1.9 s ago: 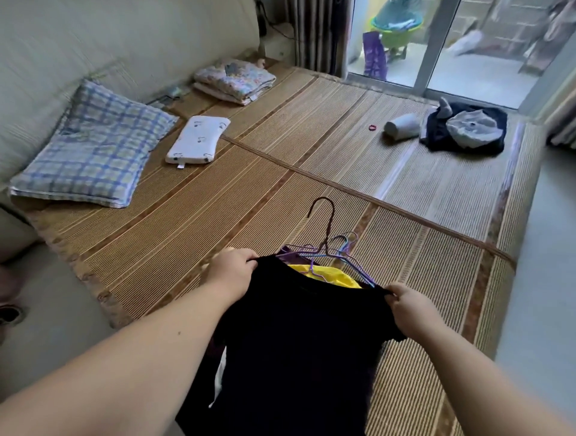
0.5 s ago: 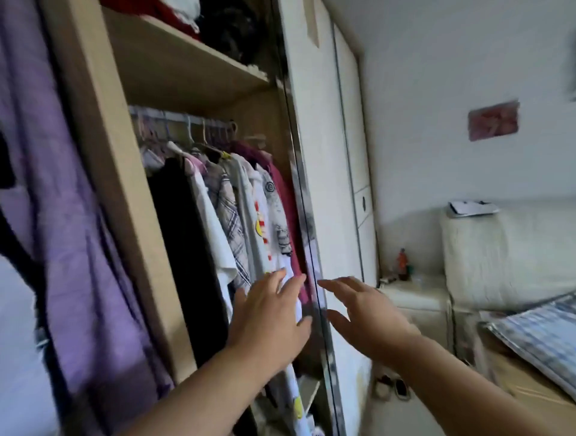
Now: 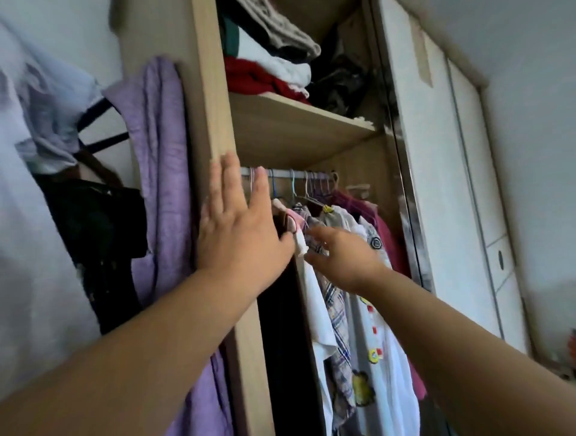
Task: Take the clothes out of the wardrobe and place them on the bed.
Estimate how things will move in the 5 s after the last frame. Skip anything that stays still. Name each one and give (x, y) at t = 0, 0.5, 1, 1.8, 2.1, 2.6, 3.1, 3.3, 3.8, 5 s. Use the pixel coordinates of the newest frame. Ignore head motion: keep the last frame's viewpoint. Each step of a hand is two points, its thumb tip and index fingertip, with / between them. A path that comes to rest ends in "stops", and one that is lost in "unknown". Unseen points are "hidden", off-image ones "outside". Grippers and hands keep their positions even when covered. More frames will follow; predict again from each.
dark elastic-waist garment on white hanger: (288, 351) (288, 351) (308, 248) (413, 261) (487, 310) outside hidden hidden hidden hidden
left hand: (287, 225)/(258, 162) (233, 186)/(206, 114) (231, 185)/(206, 111) (294, 207)/(294, 157) (307, 235)/(304, 211) (491, 357)/(497, 354) unknown
right hand: (304, 254)/(303, 229) (272, 212)/(274, 215) (284, 210)/(283, 215) (379, 200)/(385, 208) (479, 218)/(488, 227) outside unknown

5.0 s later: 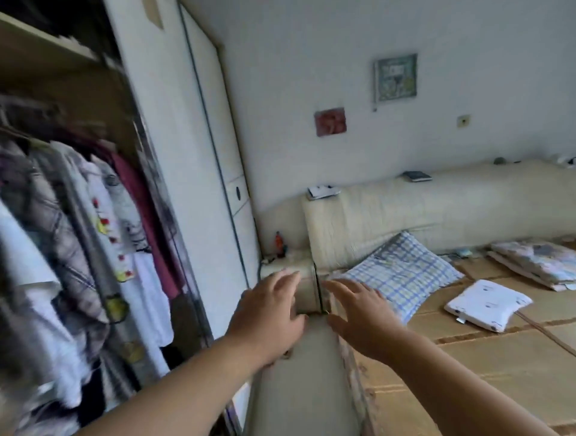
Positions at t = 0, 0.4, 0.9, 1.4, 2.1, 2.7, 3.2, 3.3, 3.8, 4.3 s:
brown tank top on pink hanger: hidden outside outside outside outside (132, 267) (232, 377) (255, 403) outside outside
left hand: (308, 309)/(302, 263) (129, 239)/(115, 185) outside outside outside (21, 194)/outside (183, 296)/(183, 300) (204, 318)/(210, 321) (426, 408)/(439, 423) outside
right hand: (323, 310)/(318, 273) (138, 244)/(132, 207) (11, 179)/outside outside outside (167, 188)/(168, 195) (302, 303)/(299, 303) (335, 344)/(331, 346) outside outside

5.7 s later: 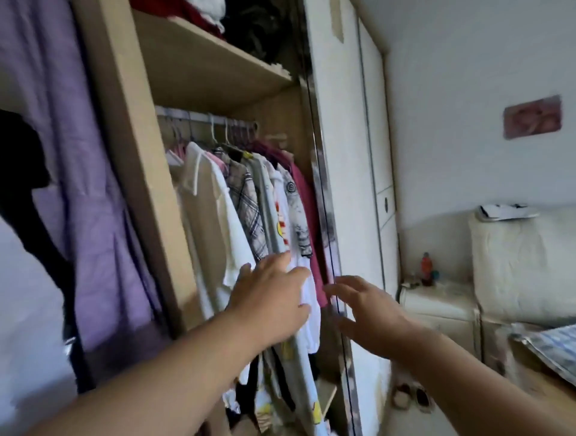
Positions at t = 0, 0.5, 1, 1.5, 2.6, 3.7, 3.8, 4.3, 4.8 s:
white collared shirt on hanger: (214, 234) (214, 234) (211, 216) (207, 198) (360, 307) hidden hidden hidden hidden
left hand: (311, 300)/(310, 264) (174, 126)/(152, 60) (141, 121)/(111, 37) (139, 123)/(108, 35) (299, 232)/(289, 239) unknown
right hand: (325, 315)/(316, 280) (222, 184)/(213, 162) (206, 159)/(196, 147) (208, 138)/(207, 147) (408, 226)/(399, 231) unknown

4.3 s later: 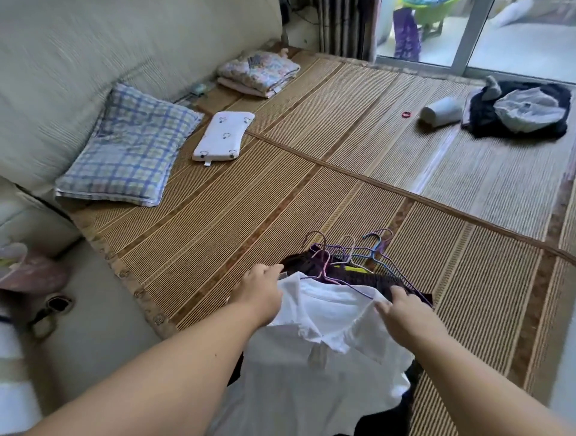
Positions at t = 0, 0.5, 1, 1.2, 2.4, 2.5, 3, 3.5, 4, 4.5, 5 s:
white collared shirt on hanger: (320, 369) (283, 343) stops
left hand: (277, 287)/(279, 265) (177, 299)/(173, 248) unknown
right hand: (378, 295)/(390, 295) (185, 283)/(197, 242) unknown

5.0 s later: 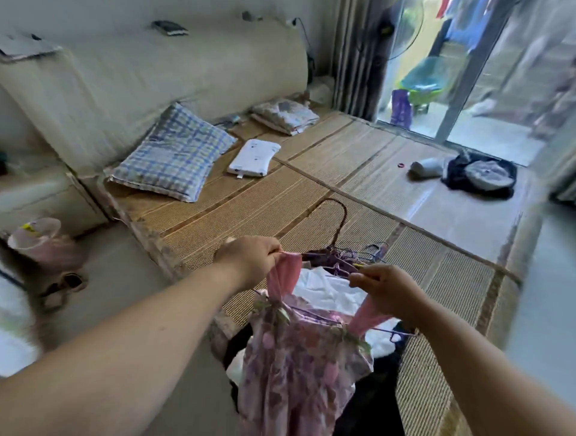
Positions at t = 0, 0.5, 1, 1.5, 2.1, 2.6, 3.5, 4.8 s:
pink floral dress on hanger: (301, 369) (338, 304) (327, 286) stops
left hand: (284, 248)/(274, 259) (324, 242)/(323, 248) (293, 235)/(288, 208) outside unknown
right hand: (346, 277)/(351, 287) (374, 276)/(373, 270) (316, 235)/(317, 215) (23, 239)/outside unknown

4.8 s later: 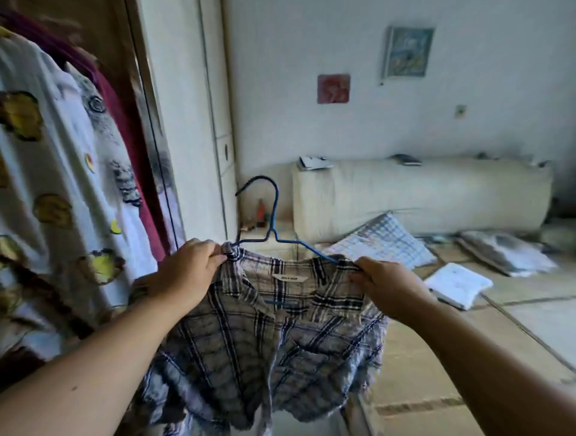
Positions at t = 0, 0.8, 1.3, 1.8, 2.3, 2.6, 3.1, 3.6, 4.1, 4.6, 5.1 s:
plaid shirt on blue hanger: (279, 342) outside outside outside hidden hidden hidden hidden hidden hidden hidden
bunch of patterned and magenta clothes on hangers: (76, 189) (76, 189) (76, 189) (76, 189) (76, 189) (76, 189) (76, 189) (44, 140) (25, 134) outside outside
left hand: (223, 256)/(215, 262) outside outside (535, 431)/(525, 398) (344, 335)/(335, 297) (199, 257)/(191, 221) (66, 99)/(47, 65) (58, 61)/(26, 27) (30, 51)/outside outside outside
right hand: (348, 271)/(355, 272) outside outside outside (349, 333)/(335, 298) (215, 257)/(202, 223) (104, 111)/(99, 74) (48, 42)/(68, 48) (20, 46)/(20, 47) outside outside

